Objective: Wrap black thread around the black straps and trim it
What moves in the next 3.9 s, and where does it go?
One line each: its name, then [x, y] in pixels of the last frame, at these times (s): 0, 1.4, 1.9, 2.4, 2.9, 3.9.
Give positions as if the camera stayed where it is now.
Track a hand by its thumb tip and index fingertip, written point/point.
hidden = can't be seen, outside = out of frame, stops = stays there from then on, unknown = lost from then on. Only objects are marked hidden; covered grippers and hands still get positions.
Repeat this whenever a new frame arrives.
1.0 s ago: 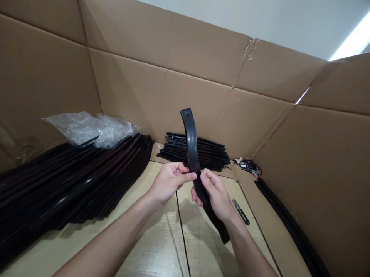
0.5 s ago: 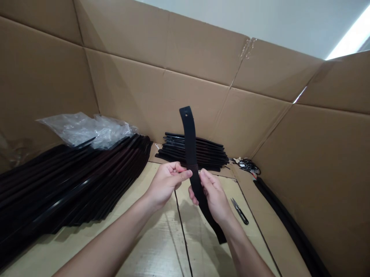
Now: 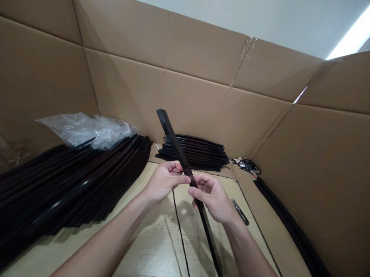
curved black strap: [193, 183] [195, 171] [196, 178] [196, 178] [195, 178] [199, 184]
left hand: [195, 182]/[184, 174] [186, 160]/[187, 172] [197, 176]/[191, 174] [198, 176]/[187, 177] [194, 175]/[186, 178] [199, 179]/[186, 182]
right hand: [187, 190]/[190, 185] [197, 178]/[193, 173] [190, 184]/[188, 178] [199, 174]/[200, 185] [198, 174]/[199, 185] [202, 170]/[200, 186]

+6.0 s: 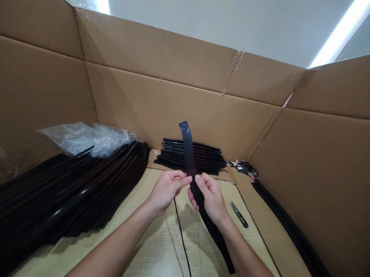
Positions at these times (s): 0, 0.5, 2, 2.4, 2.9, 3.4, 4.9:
curved black strap: [195, 186] [194, 186] [180, 239] [176, 244] [175, 249] [187, 234] [187, 212]
black thread: [182, 235] [183, 237] outside outside outside outside outside
left hand: [195, 177]/[187, 184] [193, 174]/[185, 184] [172, 229]/[167, 219] [176, 218]/[170, 213] [176, 222]/[172, 214] [180, 217]/[172, 215] [184, 216]/[181, 205]
right hand: [195, 175]/[198, 188] [194, 174]/[197, 186] [180, 234]/[179, 238] [174, 239]/[173, 243] [173, 241]/[175, 247] [185, 223]/[188, 229] [185, 218]/[187, 214]

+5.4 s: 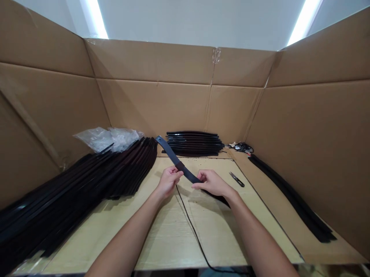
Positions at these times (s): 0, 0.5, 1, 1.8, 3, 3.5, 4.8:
left hand: [186, 172]/[182, 171] [178, 167]/[171, 169] [179, 166]/[171, 170] [180, 167]/[172, 173] stops
right hand: [190, 187]/[198, 183] [188, 181]/[189, 176] [185, 184]/[191, 179] [186, 192]/[194, 182] [188, 186]/[188, 179] [184, 185]/[193, 179] [189, 186]/[191, 182]

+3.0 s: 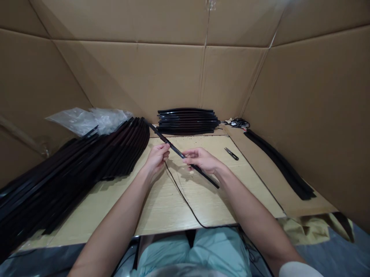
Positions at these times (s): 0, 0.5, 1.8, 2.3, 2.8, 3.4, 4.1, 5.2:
left hand: [174, 144]/[166, 150] [174, 147]/[167, 151] [175, 146]/[167, 151] [177, 148]/[169, 151] [177, 147]/[170, 151] [176, 146]/[170, 150] [177, 148]/[169, 151] [179, 149]/[170, 151]
right hand: [181, 162]/[181, 157] [177, 163]/[187, 156] [183, 163]/[185, 159] [185, 157]/[190, 157] [181, 160]/[186, 158] [185, 155]/[184, 153] [183, 163]/[189, 159] [187, 158]/[187, 154]

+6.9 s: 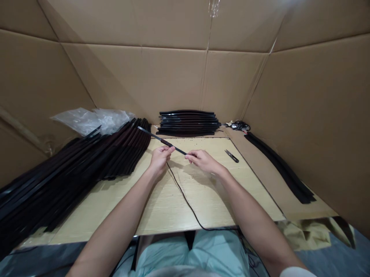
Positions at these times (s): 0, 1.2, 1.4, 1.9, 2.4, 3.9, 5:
right hand: [185, 157]/[187, 163] [185, 167]/[196, 159] [185, 162]/[194, 158] [183, 156]/[190, 161] [183, 151]/[194, 155] [176, 162]/[186, 157] [180, 167]/[189, 159]

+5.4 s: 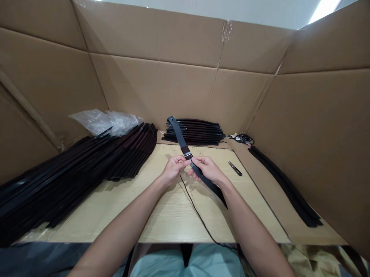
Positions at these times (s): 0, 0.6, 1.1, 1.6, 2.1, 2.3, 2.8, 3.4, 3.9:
curved black strap: [195, 167] [195, 165] [193, 164] [194, 165] [193, 167] [192, 163] [191, 160] [190, 164] [189, 162]
left hand: [192, 161]/[186, 166] [193, 161]/[187, 166] [191, 160]/[186, 165] [192, 160]/[185, 166] [189, 157]/[180, 163] [189, 157]/[181, 163] [188, 157]/[181, 163] [186, 157]/[182, 162] [184, 156]/[177, 161]
right hand: [189, 159]/[187, 164] [191, 157]/[194, 172] [191, 155]/[191, 171] [189, 156]/[192, 170] [191, 161]/[188, 167] [188, 163]/[187, 161] [188, 160]/[192, 161] [187, 169]/[187, 164] [189, 161]/[192, 161]

